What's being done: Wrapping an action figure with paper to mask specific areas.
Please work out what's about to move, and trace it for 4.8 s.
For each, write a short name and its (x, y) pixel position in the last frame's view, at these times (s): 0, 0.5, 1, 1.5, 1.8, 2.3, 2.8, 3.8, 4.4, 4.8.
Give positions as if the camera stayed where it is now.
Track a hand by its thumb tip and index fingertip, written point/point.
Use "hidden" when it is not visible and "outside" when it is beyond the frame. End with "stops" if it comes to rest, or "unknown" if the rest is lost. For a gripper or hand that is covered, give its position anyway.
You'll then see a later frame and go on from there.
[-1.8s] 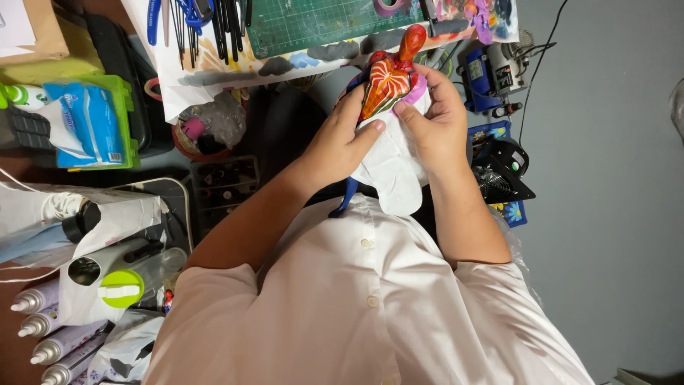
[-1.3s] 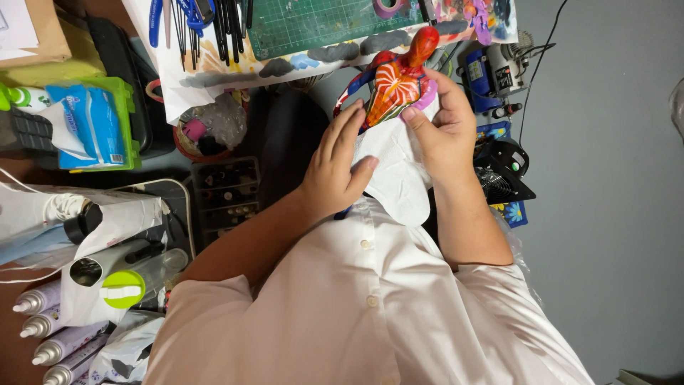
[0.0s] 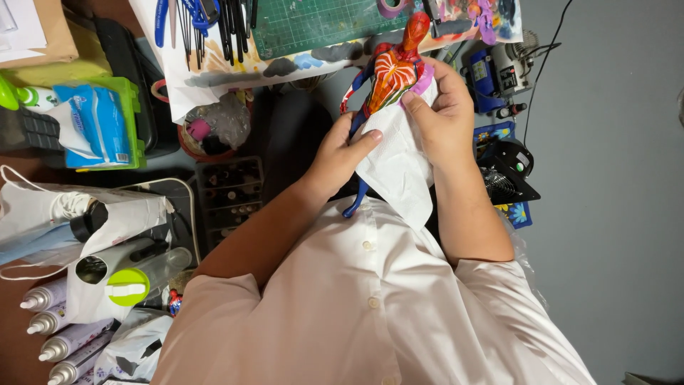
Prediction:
left hand: (378, 134)/(375, 116) (386, 142)/(377, 112) (376, 128)/(372, 107) (377, 131)/(373, 107) (374, 130)/(372, 109) (375, 126)/(372, 107) (380, 122)/(376, 101) (387, 124)/(377, 97) (386, 126)/(377, 96) (382, 126)/(370, 91)
right hand: (406, 92)/(419, 62) (396, 109)/(416, 61) (395, 106)/(417, 64) (395, 108)/(417, 64) (399, 104)/(414, 67) (401, 100)/(414, 69) (402, 101)/(415, 71) (405, 106)/(419, 72) (403, 104)/(418, 71) (398, 100)/(410, 66)

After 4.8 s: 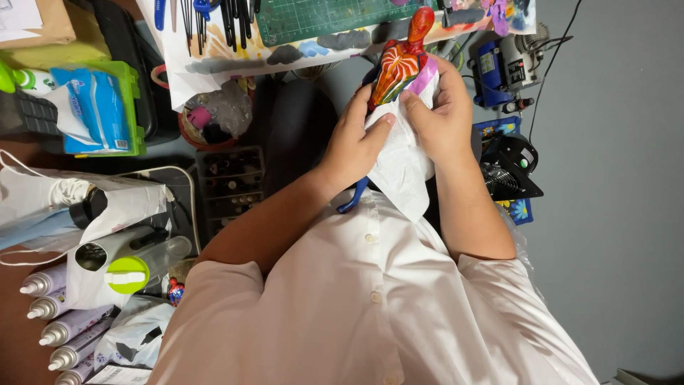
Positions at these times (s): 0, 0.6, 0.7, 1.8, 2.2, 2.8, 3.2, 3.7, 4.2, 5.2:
large Spider-Man action figure: (391, 83) (261, 87) (229, 93) (251, 95) (260, 94) (252, 81) (239, 85) (246, 75) (267, 64) (307, 57)
white paper sheet: (403, 155) (313, 143) (278, 145) (300, 143) (310, 145) (309, 138) (294, 138) (304, 132) (322, 126) (332, 141)
purple masking tape strip: hidden outside outside outside outside outside outside outside (331, 24) (311, 86)
left hand: (388, 119)/(377, 82) (269, 126)/(265, 83) (239, 133)/(234, 93) (255, 132)/(241, 94) (262, 131)/(248, 94) (257, 124)/(242, 80) (245, 127)/(229, 85) (251, 118)/(239, 74) (270, 105)/(270, 67) (307, 99)/(287, 61)
right hand: (406, 92)/(420, 57) outside outside outside outside outside outside outside outside/(354, 13) (325, 73)/(334, 74)

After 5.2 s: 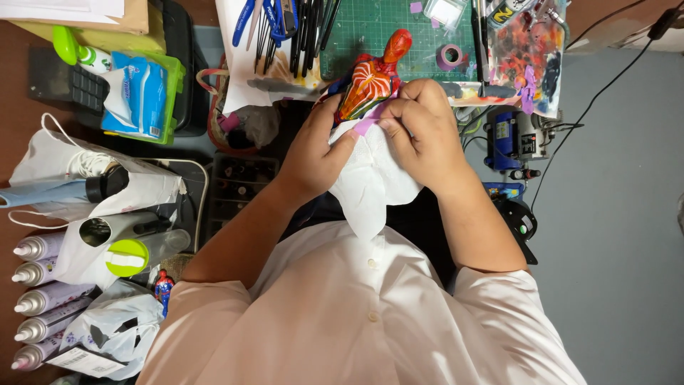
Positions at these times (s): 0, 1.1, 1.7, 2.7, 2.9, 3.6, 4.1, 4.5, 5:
large Spider-Man action figure: (363, 96) (367, 97) (367, 97) (371, 102) stops
purple masking tape strip: (367, 123) (369, 121) (370, 122) (377, 123) (379, 122) (383, 123) (379, 120) (384, 114) (384, 116)
left hand: (355, 131)/(345, 96) (358, 133)/(348, 97) (357, 135)/(346, 100) (364, 138)/(353, 101) (363, 138)/(353, 101) (362, 140)/(354, 101) stops
right hand: (381, 115)/(387, 117) (380, 110)/(391, 113) (379, 109)/(391, 109) (389, 107)/(420, 95) (394, 106)/(421, 91) (395, 111)/(426, 77) (394, 127)/(393, 108) (377, 146)/(377, 115) (375, 154)/(371, 120)

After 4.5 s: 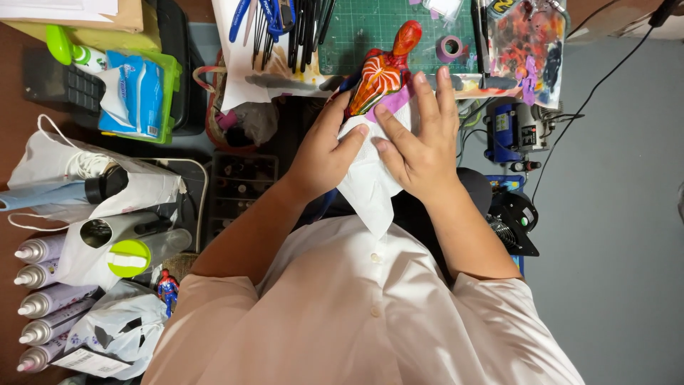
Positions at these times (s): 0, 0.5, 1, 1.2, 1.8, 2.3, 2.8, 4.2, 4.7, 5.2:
large Spider-Man action figure: (373, 90) (373, 92) (378, 95) (378, 95) (382, 101) (397, 109) stops
white paper sheet: (371, 171) (369, 176) (370, 178) (371, 177) (382, 164) (388, 176) stops
purple masking tape strip: (385, 107) (385, 109) (389, 114) (389, 114) (395, 118) (412, 126) (413, 128) (409, 123) (399, 121) (402, 123)
left hand: (361, 126)/(360, 90) (363, 128)/(357, 90) (367, 135)/(358, 95) (368, 136)/(358, 96) (369, 139)/(359, 99) (382, 144)/(373, 99) (382, 140)/(374, 100) (383, 137)/(378, 99) (382, 135)/(377, 104) (381, 137)/(371, 102)
right hand: (378, 140)/(377, 108) (377, 147)/(371, 113) (376, 156)/(370, 124) (377, 156)/(371, 125) (399, 139)/(432, 94) (399, 131)/(447, 80) (399, 133)/(448, 85) (390, 127)/(441, 79) (412, 114)/(436, 83) (419, 117)/(440, 82)

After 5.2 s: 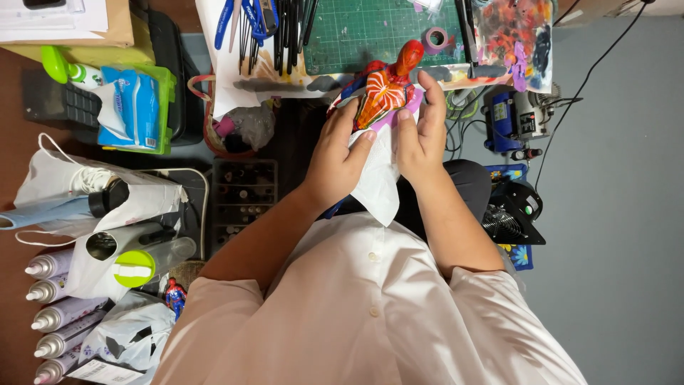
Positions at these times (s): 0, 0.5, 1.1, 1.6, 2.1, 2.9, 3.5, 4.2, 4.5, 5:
large Spider-Man action figure: (378, 104) (378, 105) (373, 107) (393, 108) (400, 118) (352, 99) (358, 98) (381, 101) (381, 101) (394, 99)
white paper sheet: (381, 168) (380, 167) (378, 168) (393, 165) (411, 173) (389, 142) (377, 131) (396, 132) (397, 133) (404, 131)
purple masking tape strip: (389, 119) (388, 120) (383, 123) (404, 123) (417, 129) (374, 100) (379, 99) (402, 105) (402, 105) (415, 102)
left hand: (369, 134)/(357, 100) (371, 133)/(360, 99) (370, 129)/(361, 100) (367, 159)/(363, 120) (356, 167)/(369, 147) (331, 154)/(350, 143) (341, 146)/(355, 131) (349, 162)/(367, 131) (370, 156)/(367, 118) (370, 152)/(372, 118)
right hand: (406, 112)/(423, 76) (403, 113)/(436, 81) (398, 116)/(430, 84) (422, 111)/(453, 80) (435, 114)/(458, 80) (442, 117)/(458, 84) (373, 162)/(434, 95) (366, 153)/(443, 98) (369, 151)/(446, 101) (382, 147)/(456, 102)

